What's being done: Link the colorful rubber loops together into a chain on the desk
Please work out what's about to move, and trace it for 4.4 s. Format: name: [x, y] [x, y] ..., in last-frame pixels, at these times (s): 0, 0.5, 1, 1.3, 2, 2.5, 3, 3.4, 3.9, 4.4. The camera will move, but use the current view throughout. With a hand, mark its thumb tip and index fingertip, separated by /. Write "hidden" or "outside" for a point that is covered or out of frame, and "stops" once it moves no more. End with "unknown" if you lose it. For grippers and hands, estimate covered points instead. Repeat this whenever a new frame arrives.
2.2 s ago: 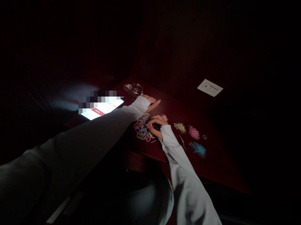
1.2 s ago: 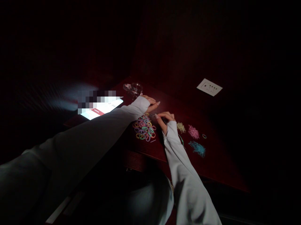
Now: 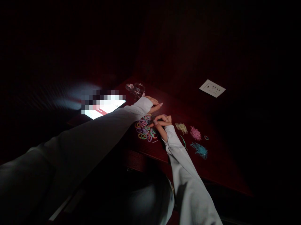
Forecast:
left hand: [162, 103]/[154, 110] [162, 103]/[153, 110] [162, 104]/[153, 111] [162, 104]/[153, 111] [162, 105]/[154, 111] [165, 118]/[155, 119] [166, 116]/[160, 120] [162, 110]/[155, 115] [156, 116]/[150, 116] [159, 111]/[149, 111]
right hand: [152, 121]/[147, 128] [155, 120]/[153, 131] [156, 120]/[153, 129] [154, 122]/[154, 128] [152, 123]/[153, 125] [160, 117]/[159, 121] [165, 115]/[161, 120] [174, 118]/[171, 122] [206, 128]/[206, 134] [164, 125]/[161, 129]

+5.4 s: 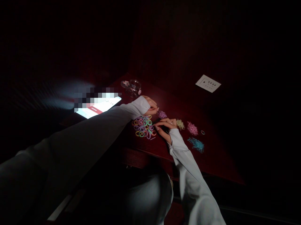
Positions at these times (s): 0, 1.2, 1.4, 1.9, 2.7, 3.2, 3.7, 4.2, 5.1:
left hand: [157, 109]/[147, 111] [158, 110]/[148, 112] [158, 110]/[148, 112] [157, 108]/[147, 109] [158, 118]/[155, 121] [159, 115]/[152, 118] [161, 114]/[157, 114] [161, 106]/[159, 103] [142, 130]/[146, 112]
right hand: [155, 127]/[152, 126] [154, 126]/[153, 123] [154, 125]/[152, 123] [157, 121]/[156, 121] [161, 119]/[158, 121] [198, 121]/[194, 126] [187, 138]/[183, 135] [178, 139]/[174, 137] [157, 131]/[159, 131]

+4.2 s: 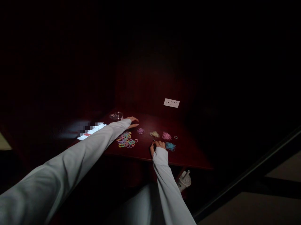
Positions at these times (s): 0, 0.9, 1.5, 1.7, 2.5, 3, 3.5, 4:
left hand: [138, 124]/[137, 123] [127, 145]/[128, 131] [129, 139]/[131, 135] [128, 137]/[130, 133] [125, 135]/[127, 134] [128, 135]/[132, 132] [127, 132]/[129, 132] [128, 134]/[130, 133]
right hand: [154, 145]/[152, 145] [136, 142]/[138, 142] [138, 138]/[137, 141] [137, 135]/[136, 136] [129, 137]/[130, 136] [131, 134]/[131, 136] stops

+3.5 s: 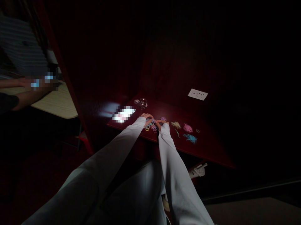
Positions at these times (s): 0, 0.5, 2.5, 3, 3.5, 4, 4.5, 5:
right hand: [156, 121]/[155, 122] [156, 121]/[155, 122] [155, 119]/[155, 122] [156, 119]/[157, 122] [159, 119]/[158, 121] [166, 115]/[166, 118] unknown

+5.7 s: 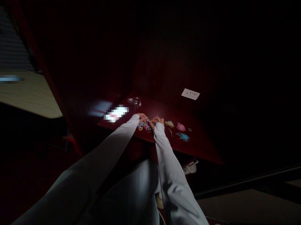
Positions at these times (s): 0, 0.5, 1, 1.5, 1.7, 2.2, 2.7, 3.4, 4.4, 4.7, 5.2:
right hand: [148, 120]/[148, 123] [148, 120]/[148, 123] [148, 119]/[148, 121] [154, 117]/[153, 119] [155, 117]/[153, 119] [154, 118]/[153, 119] [154, 118]/[153, 119] [155, 117]/[154, 119] [149, 119]/[148, 121] [163, 117]/[161, 119] [168, 119]/[164, 122]

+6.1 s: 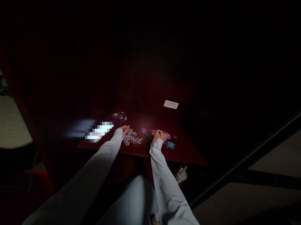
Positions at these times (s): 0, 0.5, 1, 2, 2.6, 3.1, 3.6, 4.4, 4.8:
left hand: [132, 124]/[130, 131] [131, 124]/[129, 132] [130, 126]/[129, 132] [130, 129]/[132, 129] [134, 130]/[134, 130] [135, 129]/[135, 132] [134, 128]/[133, 130] stops
right hand: [158, 131]/[153, 130] [157, 145]/[155, 143] [142, 135]/[140, 133] [134, 131]/[134, 132] [136, 128]/[135, 131] [138, 128]/[137, 129] unknown

